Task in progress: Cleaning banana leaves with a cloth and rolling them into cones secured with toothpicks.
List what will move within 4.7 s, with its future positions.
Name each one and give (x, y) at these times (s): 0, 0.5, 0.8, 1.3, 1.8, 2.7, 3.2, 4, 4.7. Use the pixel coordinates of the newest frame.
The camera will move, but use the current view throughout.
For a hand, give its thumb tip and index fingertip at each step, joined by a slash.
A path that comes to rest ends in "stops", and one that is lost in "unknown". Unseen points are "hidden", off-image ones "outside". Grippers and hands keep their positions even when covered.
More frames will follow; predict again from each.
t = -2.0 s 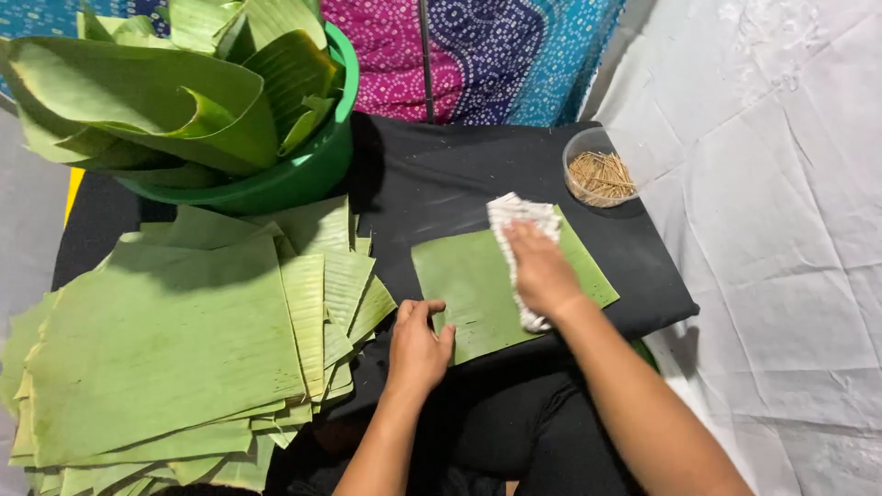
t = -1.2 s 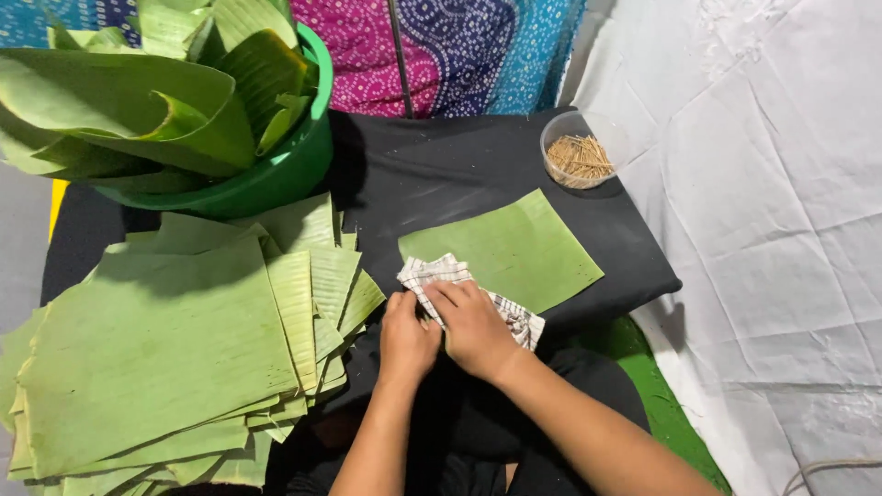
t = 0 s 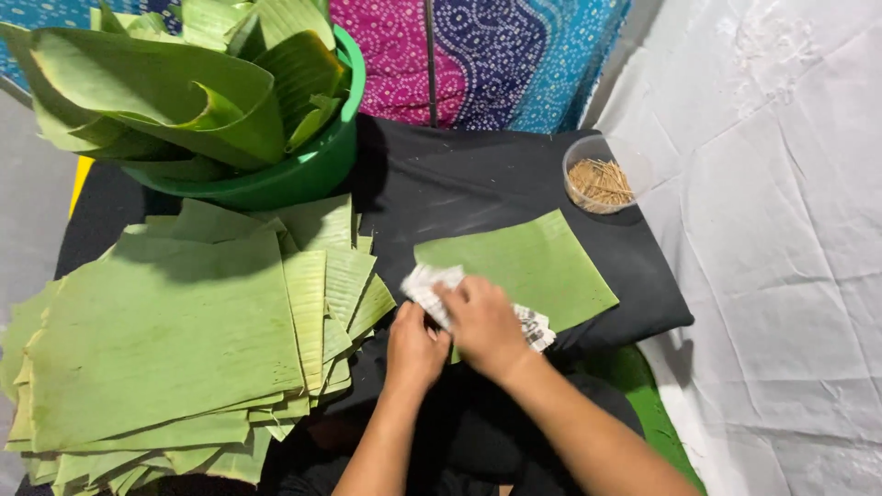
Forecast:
banana leaf piece: (521, 273) (501, 283) (499, 285) (509, 253) (504, 289) (501, 285) (523, 297) (502, 289) (519, 269)
white checkered cloth: (462, 296) (576, 246) (576, 247) (420, 246) (586, 226) (666, 314) (666, 314) (595, 248) (452, 297)
left hand: (442, 333)/(435, 319) (451, 330)/(439, 315) (448, 329)/(439, 315) (446, 328)/(438, 314) (449, 330)/(439, 316) (441, 334)/(444, 328) (400, 283)/(401, 284) (428, 305)/(416, 268) (439, 314)/(427, 287)
right hand: (449, 310)/(433, 288) (558, 268)/(551, 249) (568, 264)/(562, 247) (437, 276)/(425, 262) (569, 249)/(562, 231) (553, 339)/(529, 312) (619, 229)/(634, 204) (601, 270)/(608, 246) (447, 319)/(439, 294)

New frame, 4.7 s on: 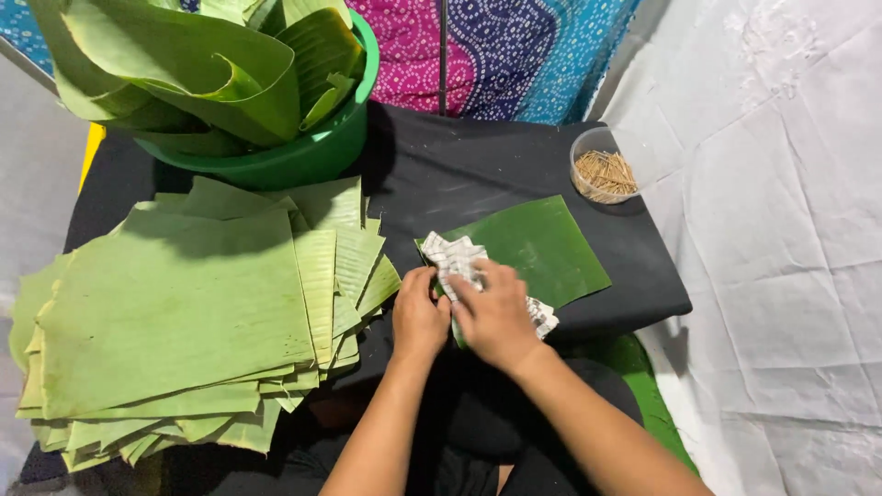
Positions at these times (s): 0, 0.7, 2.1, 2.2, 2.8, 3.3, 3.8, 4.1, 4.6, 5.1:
banana leaf piece: (526, 259) (512, 271) (500, 270) (485, 270) (493, 275) (536, 245) (497, 277) (507, 274) (520, 261) (512, 273)
white checkered cloth: (471, 273) (592, 237) (557, 208) (499, 204) (535, 214) (478, 234) (537, 243) (581, 241) (468, 289) (622, 264)
right hand: (455, 304)/(447, 280) (571, 261)/(562, 245) (562, 215)/(558, 204) (509, 223)/(498, 213) (545, 224)/(525, 207) (493, 240)/(475, 218) (545, 255)/(528, 238) (588, 243)/(573, 232) (453, 314)/(440, 289) (608, 270)/(603, 256)

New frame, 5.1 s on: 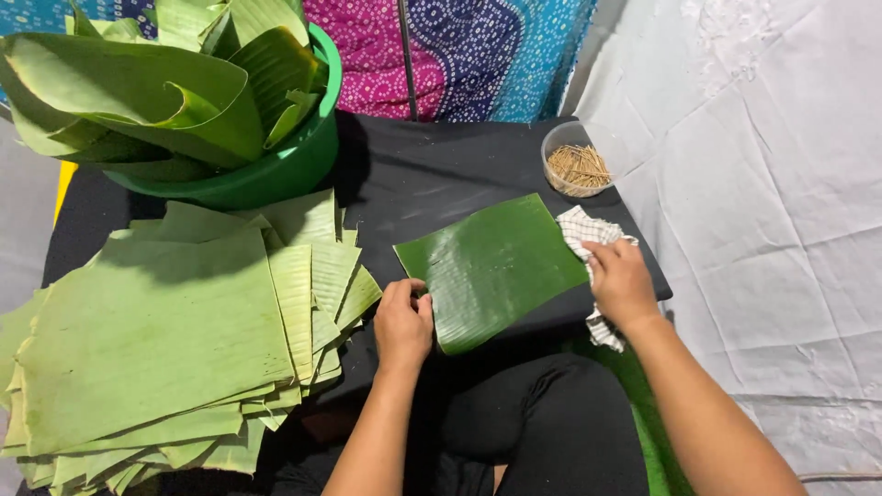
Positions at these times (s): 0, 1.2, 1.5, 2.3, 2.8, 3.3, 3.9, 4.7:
banana leaf piece: (493, 270) (507, 248) (502, 316) (540, 292) (510, 302) (509, 321) (477, 286) (539, 288)
white checkered cloth: (595, 255) (614, 277) stops
left hand: (427, 301)/(422, 289) (382, 281)/(384, 254) (399, 272)/(413, 278) (489, 318)/(484, 317) (519, 333)/(503, 337) (501, 375)/(481, 333) (483, 353)/(481, 334) (514, 376)/(495, 319)
right hand: (590, 260)/(583, 246) (636, 296)/(621, 273) (602, 367)/(581, 355) (562, 270)/(558, 241) (528, 282)/(516, 250) (527, 291)/(506, 263) (585, 328)/(602, 319) (521, 355)/(521, 323)

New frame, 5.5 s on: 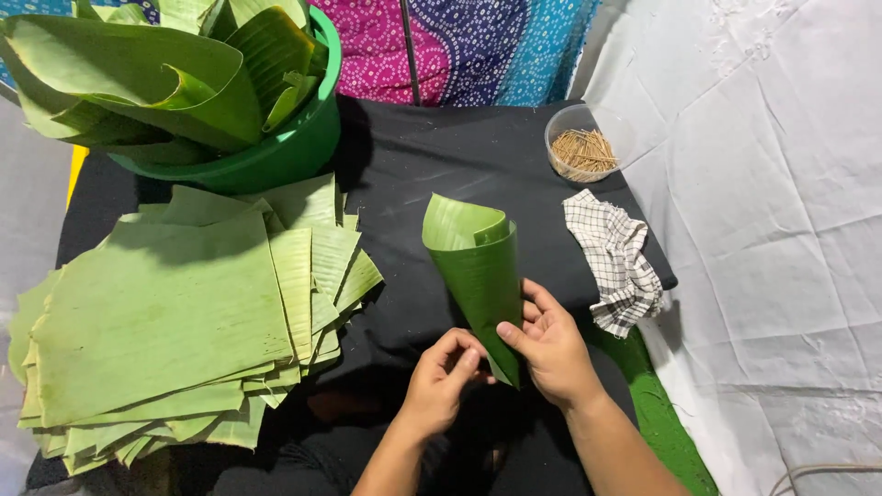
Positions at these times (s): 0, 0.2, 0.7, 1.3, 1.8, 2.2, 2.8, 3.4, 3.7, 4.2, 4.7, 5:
banana leaf piece: (480, 278) (481, 275) (491, 268) (482, 242) (469, 216) (464, 217) (505, 139) (529, 108) (527, 108) (493, 140) (461, 239) (468, 243)
wooden toothpick: hidden hidden hidden hidden hidden hidden hidden hidden hidden hidden (506, 300) (493, 319)
left hand: (475, 352)/(483, 357) (487, 363)/(480, 353) (493, 354)/(490, 326) (492, 331)/(490, 301) (480, 290)/(478, 264) (477, 290)/(477, 267) (517, 211)/(509, 184) (544, 168)/(532, 147) (542, 169)/(529, 147) (512, 200)/(499, 178) (481, 308)/(468, 275) (481, 325)/(462, 286)
right hand: (503, 332)/(509, 282) (500, 336)/(511, 281) (497, 341)/(511, 280) (495, 314)/(502, 264) (482, 269)/(498, 225) (493, 279)/(496, 239) (604, 155)/(594, 152) (593, 148)/(600, 147) (596, 151)/(597, 153) (592, 145)/(598, 146) (530, 309)/(520, 305) (512, 329)/(503, 323)

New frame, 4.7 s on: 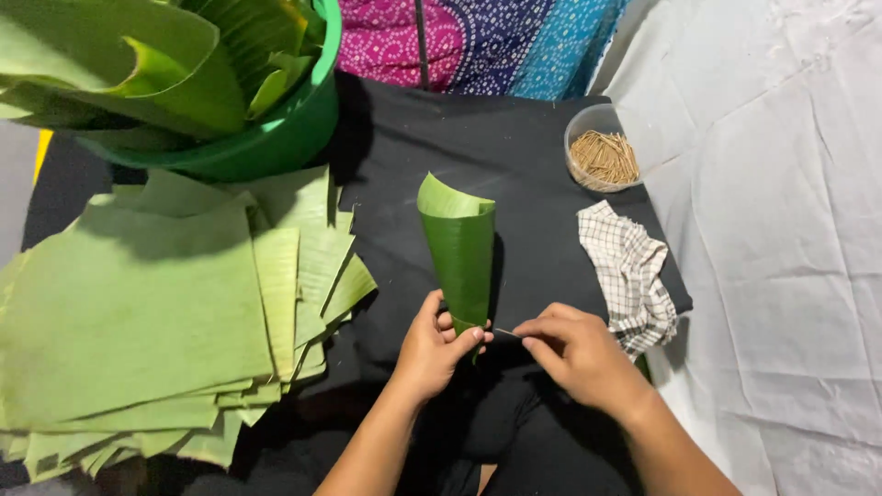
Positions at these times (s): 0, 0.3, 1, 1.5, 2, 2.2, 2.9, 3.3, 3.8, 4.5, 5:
banana leaf piece: (460, 256) (467, 263) (470, 263) (465, 260) (471, 265) (476, 267) (475, 275) (478, 272) (482, 268) (492, 277) (495, 274)
wooden toothpick: (504, 332) (490, 355) (489, 352) (489, 348) (496, 351) (496, 351) (498, 357) (494, 355) (495, 352) (497, 354) (494, 361)
left hand: (476, 336)/(465, 297) (475, 357)/(457, 311) (477, 355)/(465, 310) (480, 352)/(462, 308) (494, 359)/(478, 320) (494, 362)/(484, 323) (472, 360)/(485, 337) (471, 357)/(484, 343) (472, 364)/(486, 335) (475, 367)/(492, 336) (474, 371)/(486, 347)
right hand: (532, 345)/(520, 338) (510, 369)/(500, 360) (505, 367)/(497, 356) (505, 357)/(498, 353) (507, 350)/(506, 354) (508, 350)/(508, 354) (513, 360)/(510, 361) stops

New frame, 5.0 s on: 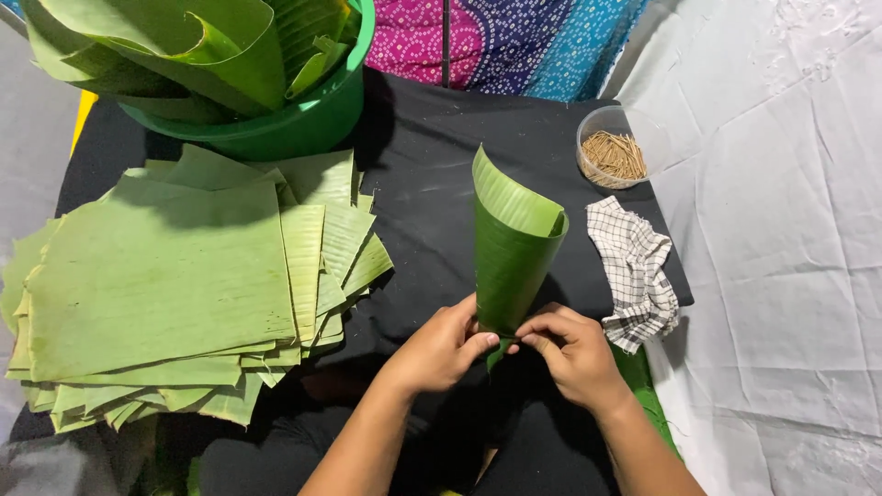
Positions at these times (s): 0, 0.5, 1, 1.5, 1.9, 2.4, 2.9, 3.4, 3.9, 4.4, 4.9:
banana leaf piece: (513, 251) (509, 255) (509, 254) (513, 256) (506, 270) (488, 278) (483, 273) (467, 286) (470, 278) (464, 275) (462, 282)
white checkered cloth: (634, 271) (634, 271) (634, 271) (634, 271) (634, 271) (634, 271) (618, 252) (484, 282) (485, 260) (472, 254) (475, 258)
wooden toothpick: (509, 336) (505, 340) (505, 337) (499, 339) (499, 345) (479, 346) (480, 339) stops
left hand: (490, 342)/(502, 320) (489, 346)/(498, 338) (487, 346)/(490, 337) (487, 347)/(495, 334) (494, 360)/(502, 327) (472, 318)/(466, 315) (471, 312)/(465, 319) (469, 316)/(463, 327) stops
right hand: (529, 340)/(520, 335) (524, 343)/(514, 340) (522, 341)/(520, 336) (516, 342)/(523, 331) (512, 323)/(537, 267) (582, 274)/(609, 235) (625, 247)/(623, 227) (491, 271)/(470, 257) (490, 275)/(487, 233) (522, 302)/(479, 265) (506, 250)/(473, 247)

